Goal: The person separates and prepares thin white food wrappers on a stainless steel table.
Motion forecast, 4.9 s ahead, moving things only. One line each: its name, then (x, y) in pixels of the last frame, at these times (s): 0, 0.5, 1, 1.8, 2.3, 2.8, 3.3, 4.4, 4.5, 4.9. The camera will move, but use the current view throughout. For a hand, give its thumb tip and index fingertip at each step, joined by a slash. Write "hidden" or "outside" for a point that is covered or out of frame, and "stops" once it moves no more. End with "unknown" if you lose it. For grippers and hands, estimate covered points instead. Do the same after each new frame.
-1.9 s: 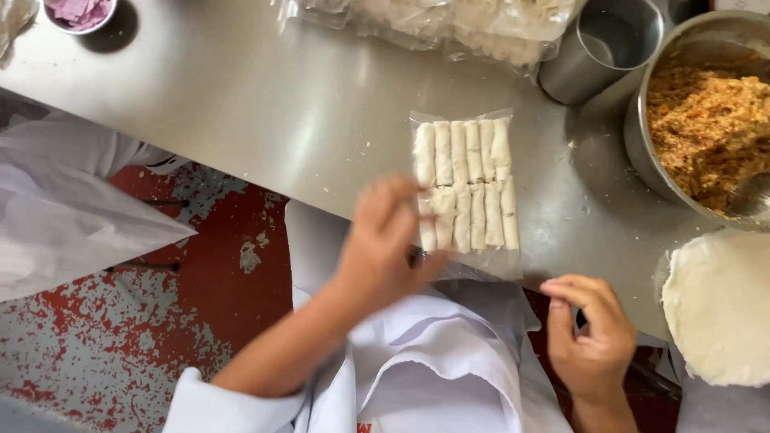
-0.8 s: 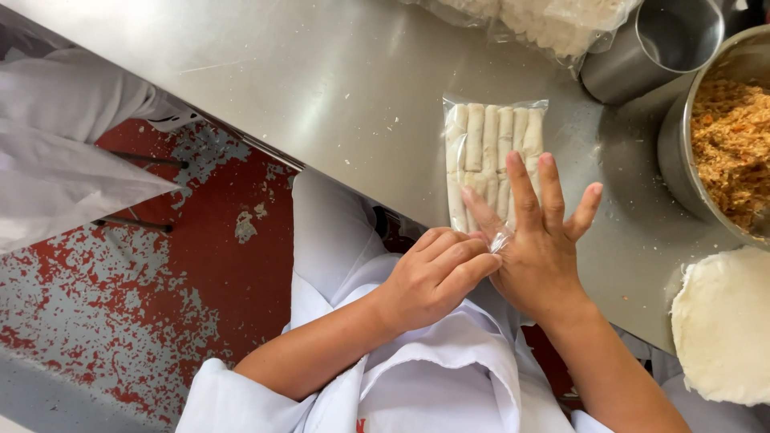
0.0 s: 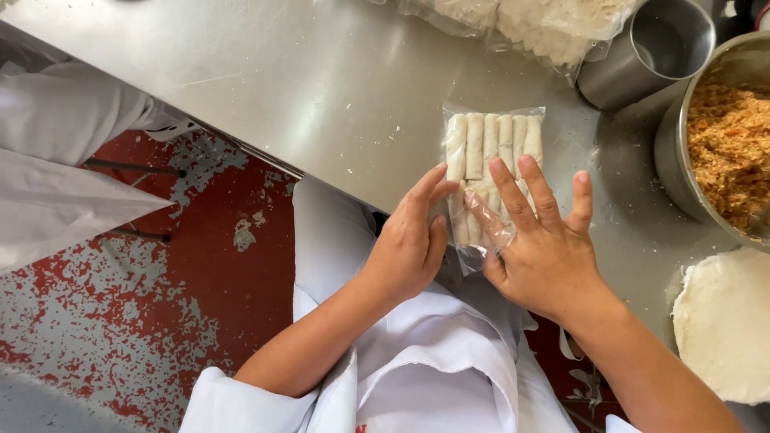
clear plastic pack of spring rolls: (494, 180) (492, 181) (499, 184) (515, 180) (549, 188) (527, 186) (532, 187) (498, 192) (489, 209) outside
pink paper label: hidden hidden hidden hidden outside outside (526, 241) (509, 213) (499, 228) outside
left hand: (435, 219)/(442, 171) (426, 226)/(434, 172) (436, 229)/(443, 175) (520, 246)/(538, 248) (542, 265)/(573, 252) (530, 259)/(563, 251) (559, 282)/(596, 263) (444, 229)/(454, 231) (457, 221)/(456, 235) outside
right hand: (492, 243)/(466, 197) (465, 255)/(462, 187) (454, 261)/(472, 192) outside outside outside (526, 262)/(515, 287) (476, 266)/(441, 283) (458, 279)/(427, 296) (469, 291)/(451, 268)

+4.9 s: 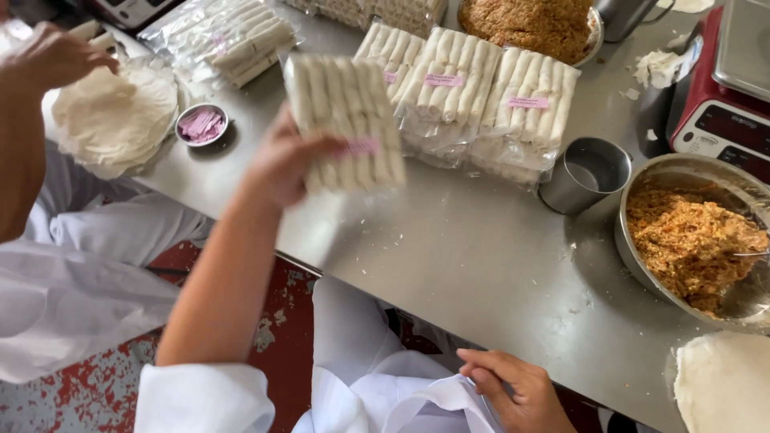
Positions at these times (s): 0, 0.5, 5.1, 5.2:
clear plastic pack of spring rolls: (345, 124) (385, 49) (372, 59) (372, 59)
pink paper label: (357, 147) (383, 68) hidden hidden
left hand: (349, 147)/(337, 105) (382, 51)/(387, 34) (440, 299)/(428, 274) (441, 297)/(431, 276)
right hand: (478, 375)/(460, 355) (524, 367)/(510, 349) outside outside

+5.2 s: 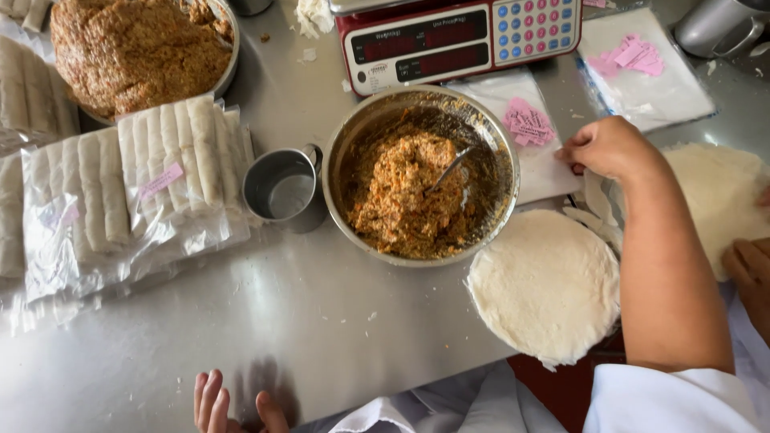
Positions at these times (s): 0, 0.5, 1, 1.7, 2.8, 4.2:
stack of round white wrappers: (544, 286) (544, 286) (549, 286) outside outside (337, 326)
left hand: (258, 391)/(223, 393) (264, 398)/(254, 388) outside/(254, 426) outside/(379, 420) outside (395, 409)/(356, 374)
right hand: (553, 156)/(563, 157) (591, 160)/(605, 128) (528, 388)/(542, 317) outside outside/(421, 387) (404, 358)/(397, 366)

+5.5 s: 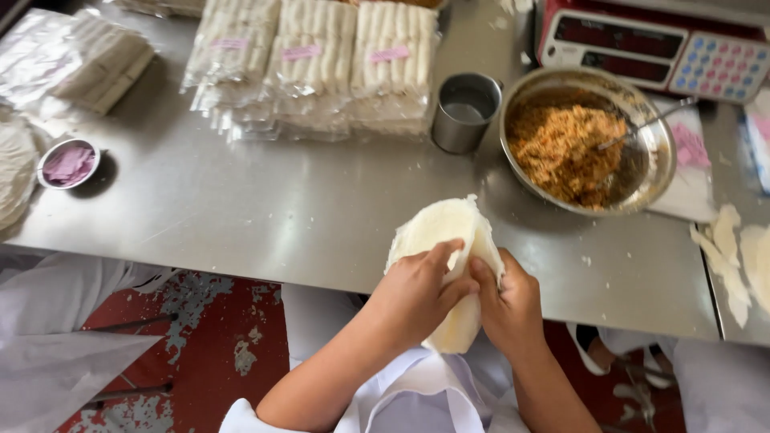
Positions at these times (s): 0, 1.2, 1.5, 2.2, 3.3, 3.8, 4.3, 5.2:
stack of round white wrappers: (445, 267) (437, 277) (457, 292) (477, 289) hidden hidden (392, 228) (438, 285)
stack of round white wrappers: hidden hidden hidden hidden (366, 282) (331, 213) (305, 209) (305, 209)
left hand: (464, 283)/(459, 243) (475, 272)/(456, 260) (445, 252)/(422, 261) (459, 253)/(445, 261) (321, 245)/(317, 259) (346, 191)/(350, 184) (293, 234)/(286, 192) (345, 275)/(372, 245)
right hand: (477, 258)/(472, 272) (477, 275)/(498, 306) (493, 261)/(500, 283) (501, 260)/(502, 274) unknown

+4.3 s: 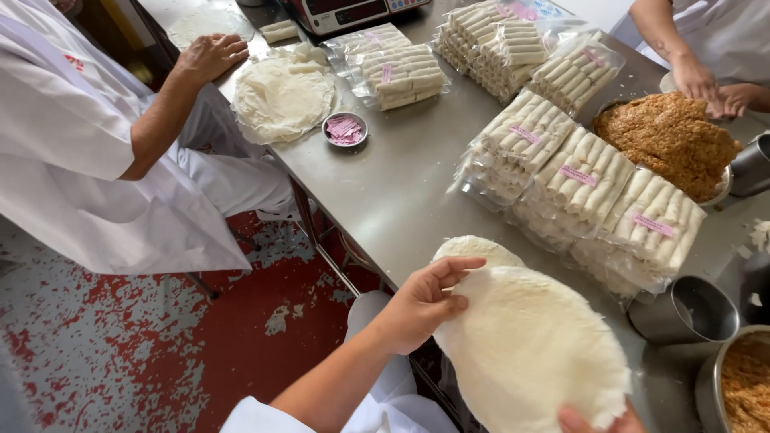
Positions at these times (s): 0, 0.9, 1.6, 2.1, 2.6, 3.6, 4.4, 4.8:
stack of round white wrappers: (535, 351) outside (501, 370) (481, 330) (522, 380) (593, 326) (516, 351) (511, 356)
left hand: (467, 300)/(484, 265) (476, 360)/(513, 353) (441, 306)/(474, 298) (434, 268)/(462, 256) outside outside/(615, 407) (532, 379)/(548, 377) (523, 377)/(534, 368)
right hand: (560, 418)/(582, 370) outside/(596, 429) (535, 411)/(545, 379) (517, 374)/(527, 344) outside/(535, 414) (642, 430)/(627, 422) (547, 394)/(555, 388) (567, 418)/(563, 411)

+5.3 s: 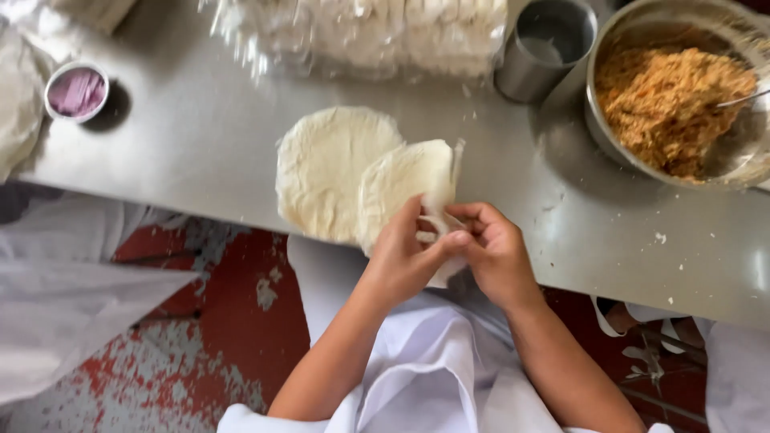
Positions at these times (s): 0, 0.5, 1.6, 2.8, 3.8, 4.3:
stack of round white wrappers: (409, 204) (412, 253) (498, 232) (522, 238) (519, 238) (526, 246)
single torn thin wrapper: hidden (468, 221) (584, 252) (724, 252) stops
left hand: (471, 234)/(443, 205) (431, 280)/(426, 258) (484, 171)/(479, 175) (548, 261)/(550, 205) (527, 250)/(531, 203) (559, 269)/(568, 253)
right hand: (452, 229)/(451, 211) (456, 237)/(454, 253) (615, 250)/(620, 223) (596, 272)/(580, 241) (585, 253)/(582, 255) (573, 277)/(580, 245)

